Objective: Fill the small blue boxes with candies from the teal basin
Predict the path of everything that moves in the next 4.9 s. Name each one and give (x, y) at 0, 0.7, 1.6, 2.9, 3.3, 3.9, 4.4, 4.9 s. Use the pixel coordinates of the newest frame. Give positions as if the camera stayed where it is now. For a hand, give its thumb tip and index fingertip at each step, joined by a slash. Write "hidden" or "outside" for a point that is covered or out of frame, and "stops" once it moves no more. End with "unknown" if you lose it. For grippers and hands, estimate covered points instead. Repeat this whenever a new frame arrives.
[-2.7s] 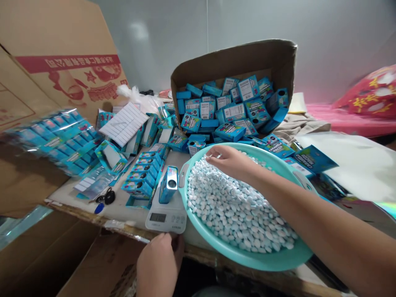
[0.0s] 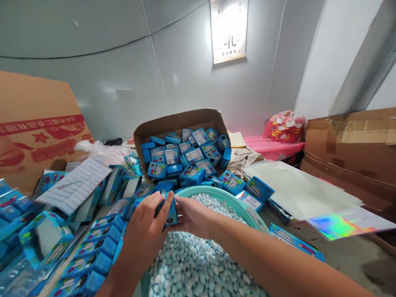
small blue candy box: (167, 210) (162, 209) (115, 266) (115, 266) (138, 235) (133, 223) (130, 215) (116, 260)
left hand: (161, 216)/(173, 195) (166, 216)/(160, 193) outside (115, 281)/(87, 265) (138, 248)/(127, 222) (156, 211)/(145, 207) (138, 212)/(124, 203) (130, 257)/(112, 235)
right hand: (174, 197)/(166, 207) (178, 195)/(174, 209) (169, 247)/(162, 237) (178, 240)/(176, 235) (172, 229)/(173, 223) (174, 227)/(175, 223) (178, 218)/(179, 216) (178, 211)/(179, 211)

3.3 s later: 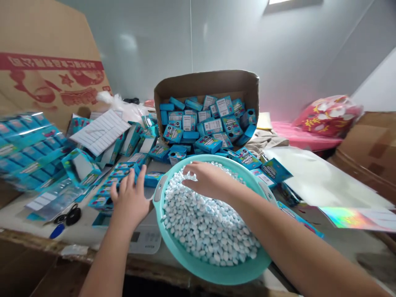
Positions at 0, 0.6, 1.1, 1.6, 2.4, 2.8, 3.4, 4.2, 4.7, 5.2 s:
small blue candy box: (152, 180) (149, 170) (146, 163) (133, 189) (138, 192) stops
left hand: (151, 190)/(143, 168) (167, 168)/(157, 162) (153, 163)/(141, 153) (146, 193)/(131, 175) (160, 169)/(159, 166) unknown
right hand: (184, 181)/(184, 177) (185, 181)/(185, 178) (189, 175)/(190, 174) (191, 169)/(191, 170) (194, 172)/(193, 172) (194, 172)/(194, 173) (190, 171)/(194, 176) (187, 175)/(193, 178) (189, 176)/(191, 176) (190, 176)/(191, 175)

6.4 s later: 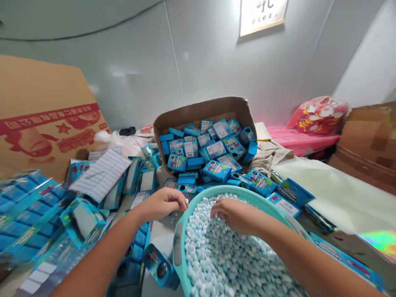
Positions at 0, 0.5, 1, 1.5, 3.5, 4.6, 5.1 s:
left hand: (178, 205)/(183, 211) (171, 209)/(179, 207) (178, 224)/(179, 225) (174, 229)/(176, 228) (181, 217)/(179, 213) (174, 235)/(174, 229) (172, 238)/(173, 234)
right hand: (225, 216)/(211, 220) (219, 211)/(211, 216) (216, 216)/(211, 216) (216, 218)/(210, 217) (217, 220)/(210, 218) (213, 221)/(212, 224) unknown

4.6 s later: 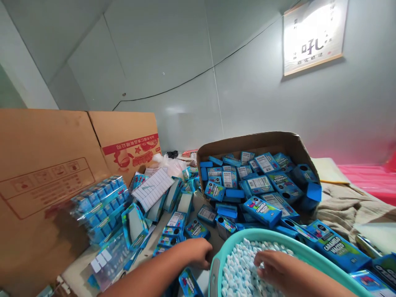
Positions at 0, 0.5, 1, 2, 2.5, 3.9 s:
left hand: (208, 272)/(207, 265) (206, 275)/(206, 271) (216, 272)/(208, 269) (219, 265)/(211, 264) unknown

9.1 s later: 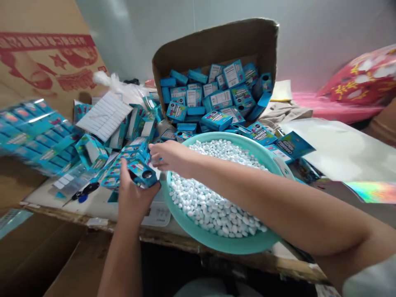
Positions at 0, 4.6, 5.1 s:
left hand: (159, 176)/(122, 152) (84, 193)/(72, 199) (81, 194)/(73, 200)

